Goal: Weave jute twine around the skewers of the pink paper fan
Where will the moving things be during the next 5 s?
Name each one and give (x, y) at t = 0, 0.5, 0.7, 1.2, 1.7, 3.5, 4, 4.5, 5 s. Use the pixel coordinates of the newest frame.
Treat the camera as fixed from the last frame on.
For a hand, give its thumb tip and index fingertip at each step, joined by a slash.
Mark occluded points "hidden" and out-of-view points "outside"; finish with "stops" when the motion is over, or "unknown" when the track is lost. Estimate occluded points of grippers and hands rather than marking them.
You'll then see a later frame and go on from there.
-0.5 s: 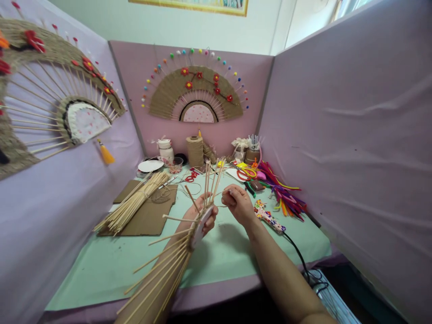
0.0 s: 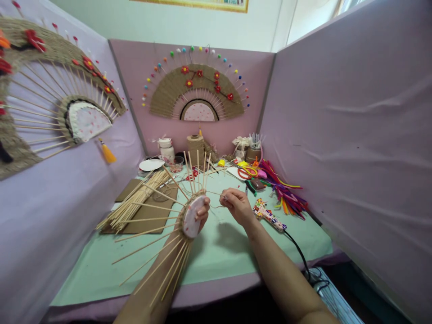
pink paper fan with wooden skewers: (193, 216) (196, 214) (195, 214) (187, 227) (184, 247) (206, 207) (216, 214) stops
jute twine strand: (217, 194) (214, 201) (217, 192) (216, 189) (214, 190) (212, 185) (193, 208) stops
left hand: (201, 198)/(202, 200) (201, 199)/(206, 195) (202, 201)/(208, 195) (198, 213)/(206, 203) (199, 232)/(207, 219) (208, 190)/(212, 191) (210, 194)/(206, 202) stops
right hand: (225, 193)/(222, 201) (217, 202)/(217, 209) (226, 191)/(224, 195) (225, 178)/(224, 180) (219, 181)/(217, 183) (215, 182)/(213, 181) (215, 187)/(214, 186) (215, 188)/(216, 189) (212, 187)/(215, 184)

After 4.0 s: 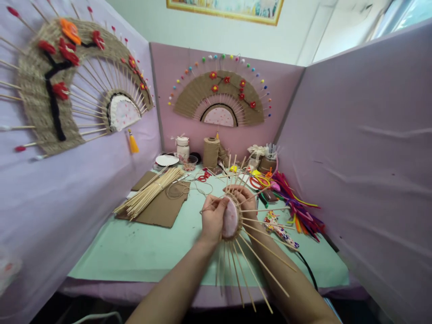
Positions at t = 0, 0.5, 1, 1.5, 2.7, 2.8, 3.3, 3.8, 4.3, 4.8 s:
pink paper fan with wooden skewers: (230, 218) (232, 219) (231, 218) (215, 202) (211, 224) (211, 217) (228, 186) (205, 188) (206, 185) (207, 184)
jute twine strand: (208, 208) (209, 209) (208, 209) (241, 191) (209, 187) (209, 187) (212, 195) (216, 204) (216, 195) (220, 194)
left hand: (227, 197)/(221, 204) (228, 198)/(221, 206) (226, 198)/(220, 205) (211, 186)/(206, 182) (220, 210)/(222, 208) (218, 208)/(221, 204) (227, 198)/(231, 180) (211, 193)/(204, 177) (206, 187)/(188, 175) (208, 188)/(192, 176)
right hand: (231, 191)/(230, 190) (231, 191)/(232, 193) (228, 191)/(231, 188) (277, 185)/(275, 184) (222, 208)/(217, 200) (223, 199)/(222, 195) (235, 185)/(233, 184) (217, 207)/(213, 205) (222, 200)/(219, 200) (226, 197)/(225, 198)

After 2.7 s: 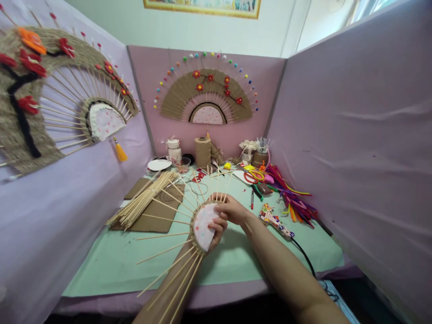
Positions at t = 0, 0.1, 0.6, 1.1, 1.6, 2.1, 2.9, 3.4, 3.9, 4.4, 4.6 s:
pink paper fan with wooden skewers: (205, 225) (205, 218) (219, 185) (195, 189) (196, 186) (198, 186) (182, 171) (193, 206) (207, 228) (208, 238) (209, 238)
jute twine strand: (200, 189) (200, 189) (203, 196) (207, 204) (207, 195) (211, 194) (208, 187) (226, 185) (237, 199) stops
left hand: (214, 210)/(215, 207) (211, 208)/(214, 203) (220, 197)/(221, 179) (202, 194)/(193, 179) (197, 189)/(178, 179) (198, 189)/(181, 179) (178, 168)/(167, 162) (193, 198)/(192, 188) (210, 210)/(210, 212) (216, 211)/(212, 216) (216, 212)/(212, 217)
right hand: (214, 208)/(209, 201) (215, 199)/(214, 195) (226, 184)/(225, 182) (208, 208)/(205, 206) (213, 200)/(211, 200) (217, 196)/(216, 197) (219, 193)/(220, 198) (264, 182)/(264, 191) (266, 172)/(267, 180) (265, 172)/(266, 179) (260, 173)/(262, 179)

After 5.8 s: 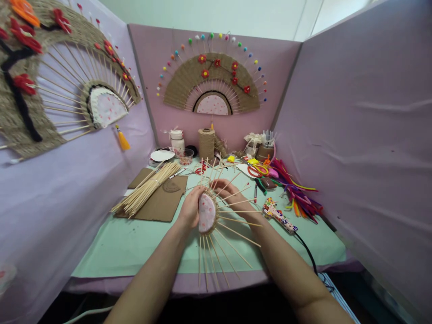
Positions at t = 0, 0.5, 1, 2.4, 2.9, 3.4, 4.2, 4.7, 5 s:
pink paper fan with wooden skewers: (207, 212) (210, 211) (209, 212) (207, 213) (205, 207) (208, 211) (208, 215) (202, 203) (206, 208)
jute twine strand: (213, 187) (218, 190) (219, 194) (234, 184) (222, 207) (224, 199) (237, 188) (221, 201) (221, 201)
left hand: (206, 188)/(205, 191) (212, 196)/(210, 188) (213, 199)/(211, 184) (212, 198)/(208, 185) (205, 191)/(199, 180) (208, 192)/(206, 181) (213, 198)/(209, 186) (199, 187)/(193, 179) (205, 190)/(202, 184)
right hand: (218, 189)/(216, 183) (218, 193)/(218, 193) (221, 198)/(220, 198) (245, 176)/(247, 180) (223, 219)/(223, 223) (225, 203)/(227, 206) (254, 176)/(254, 181) (227, 207)/(229, 211) (219, 213)/(221, 219)

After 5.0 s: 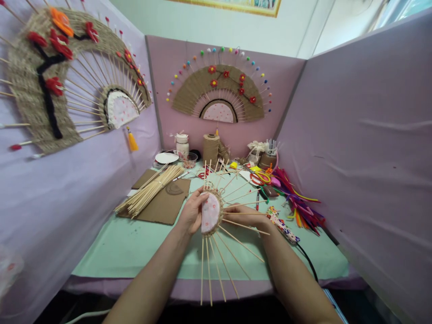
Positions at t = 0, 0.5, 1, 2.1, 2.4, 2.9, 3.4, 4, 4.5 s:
pink paper fan with wooden skewers: (211, 212) (211, 211) (212, 214) (202, 206) (204, 208) (206, 206) (206, 204) (205, 204) (203, 202)
jute twine strand: (225, 206) (225, 203) (226, 205) (219, 212) (220, 204) (218, 200) (221, 198) (222, 202) (233, 193)
left hand: (210, 193)/(207, 188) (210, 193)/(209, 194) (210, 193)/(212, 194) (197, 186)/(194, 188) (200, 187)/(198, 188) (200, 188)/(198, 190) (209, 195)/(213, 195) (207, 194)/(209, 195) (207, 193)/(206, 192)
right hand: (222, 218)/(224, 224) (225, 210)/(226, 214) (227, 211)/(227, 215) (226, 225)/(230, 230) (223, 214)/(220, 215) (213, 208)/(213, 204) (217, 201)/(215, 198) (221, 201)/(223, 204) (250, 186)/(249, 191)

